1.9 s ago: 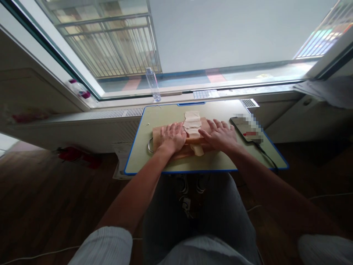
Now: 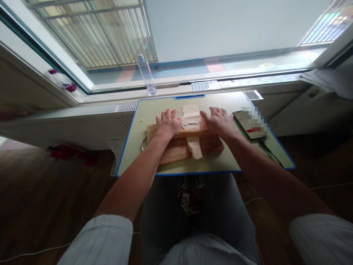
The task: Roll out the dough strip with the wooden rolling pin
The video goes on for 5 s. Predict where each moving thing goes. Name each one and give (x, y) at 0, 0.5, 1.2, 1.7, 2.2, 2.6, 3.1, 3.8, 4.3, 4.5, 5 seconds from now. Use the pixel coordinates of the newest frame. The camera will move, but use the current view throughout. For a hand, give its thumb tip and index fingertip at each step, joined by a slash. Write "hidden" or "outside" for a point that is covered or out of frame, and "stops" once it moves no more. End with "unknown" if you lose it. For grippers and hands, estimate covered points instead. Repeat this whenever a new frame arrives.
left hand: (180, 117)/(178, 112) (180, 126)/(180, 120) (182, 120)/(178, 113) (181, 107)/(177, 106) (182, 112)/(177, 110) (181, 122)/(178, 115) (179, 129)/(178, 123) (181, 106)/(177, 102) (183, 110)/(178, 107) (183, 113)/(178, 109) (180, 127)/(177, 122)
right hand: (202, 111)/(209, 109) (203, 123)/(210, 114) (201, 119)/(207, 111) (198, 107)/(207, 102) (200, 111)/(208, 107) (201, 121)/(210, 114) (201, 130)/(210, 121) (198, 106)/(208, 103) (199, 108)/(208, 106) (200, 111)/(209, 108) (203, 128)/(211, 120)

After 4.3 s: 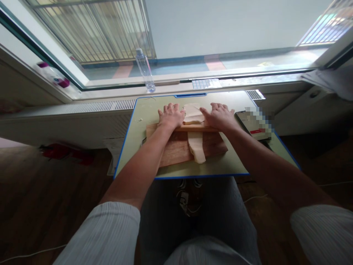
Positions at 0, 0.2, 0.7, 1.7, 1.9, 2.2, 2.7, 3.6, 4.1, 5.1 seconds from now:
wooden rolling pin: (194, 129) (194, 131) (194, 138) (194, 128) (194, 130) (194, 136) (194, 137) (194, 126) (194, 132) (194, 131)
left hand: (184, 109)/(179, 106) (184, 112)/(179, 108) (182, 128)/(178, 121) (183, 110)/(177, 104) (183, 114)/(177, 108) (182, 124)/(179, 118) (182, 126)/(178, 119) (182, 107)/(178, 101) (183, 118)/(177, 110) (183, 115)/(178, 109)
right hand: (202, 107)/(210, 105) (202, 111)/(212, 108) (206, 129)/(213, 120) (200, 110)/(209, 106) (201, 114)/(209, 109) (203, 126)/(211, 118) (202, 126)/(210, 121) (199, 107)/(208, 104) (202, 117)/(209, 113) (199, 116)/(209, 112)

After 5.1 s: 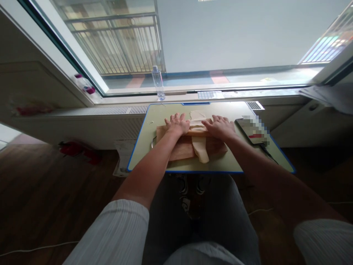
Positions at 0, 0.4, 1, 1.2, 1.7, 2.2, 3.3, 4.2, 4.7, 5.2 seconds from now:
left hand: (189, 120)/(185, 114) (188, 110)/(185, 107) (189, 123)/(185, 117) (188, 129)/(185, 124) (187, 129)/(185, 124) (188, 116)/(185, 112) (190, 114)/(185, 111) (188, 132)/(184, 127) (189, 119)/(185, 115) (189, 109)/(185, 107)
right hand: (203, 121)/(212, 118) (204, 110)/(211, 109) (206, 124)/(214, 118) (208, 131)/(215, 124) (207, 130)/(213, 127) (204, 116)/(212, 113) (203, 115)/(212, 114) (205, 133)/(214, 130) (202, 119)/(211, 116) (202, 109)/(210, 108)

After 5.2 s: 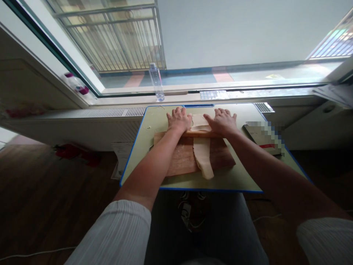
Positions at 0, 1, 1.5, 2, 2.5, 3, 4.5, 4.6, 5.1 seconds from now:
wooden rolling pin: (200, 135) (199, 149) (199, 148) (200, 135) (200, 134) (200, 139) (198, 137) (198, 137) (199, 144)
left hand: (190, 113)/(186, 110) (190, 140)/(185, 132) (189, 139)/(185, 132) (188, 122)/(186, 116) (193, 122)/(190, 117) (192, 129)/(188, 122) (189, 119)/(185, 113) (190, 119)/(185, 114) (191, 130)/(186, 123)
right hand: (205, 113)/(215, 111) (209, 142)/(219, 135) (209, 140)/(216, 132) (209, 116)/(216, 114) (205, 115)/(213, 113) (207, 124)/(218, 118) (200, 119)/(210, 113) (200, 120)/(210, 114) (204, 134)/(213, 125)

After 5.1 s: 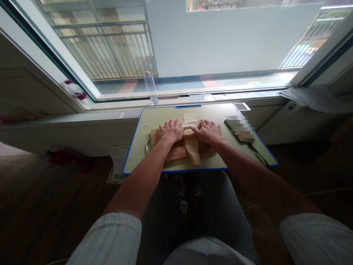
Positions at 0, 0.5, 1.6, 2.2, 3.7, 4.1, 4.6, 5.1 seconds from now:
wooden rolling pin: (190, 137) (191, 143) (189, 130) (190, 135) (189, 131) (189, 132) (190, 135) (190, 138)
left hand: (182, 125)/(178, 120) (182, 137)/(177, 131) (178, 114)/(175, 113) (180, 125)/(176, 119) (181, 118)/(179, 115) (183, 119)/(180, 115) (181, 125)/(179, 119) (181, 132)/(176, 126)
right hand: (193, 127)/(201, 121) (196, 139)/(204, 131) (190, 114)/(198, 111) (192, 125)/(201, 120) (194, 117)/(201, 116) (192, 119)/(200, 116) (194, 124)/(203, 119) (195, 131)/(204, 127)

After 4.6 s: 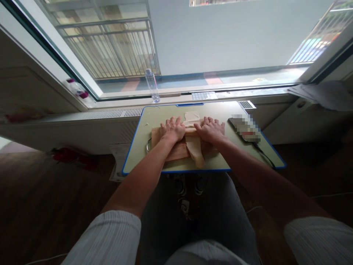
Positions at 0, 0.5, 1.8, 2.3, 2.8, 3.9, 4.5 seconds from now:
wooden rolling pin: (191, 134) (191, 138) (191, 129) (192, 134) (192, 141) (192, 129) (193, 135)
left hand: (182, 124)/(180, 118) (182, 131)/(178, 125) (186, 114)/(181, 112) (185, 125)/(181, 120) (185, 137)/(180, 129) (186, 114)/(182, 107) (187, 124)/(182, 119)
right hand: (196, 123)/(205, 118) (197, 130)/(206, 126) (191, 115)/(201, 113) (194, 125)/(204, 121) (196, 137)/(206, 128) (194, 112)/(199, 109) (194, 124)/(202, 117)

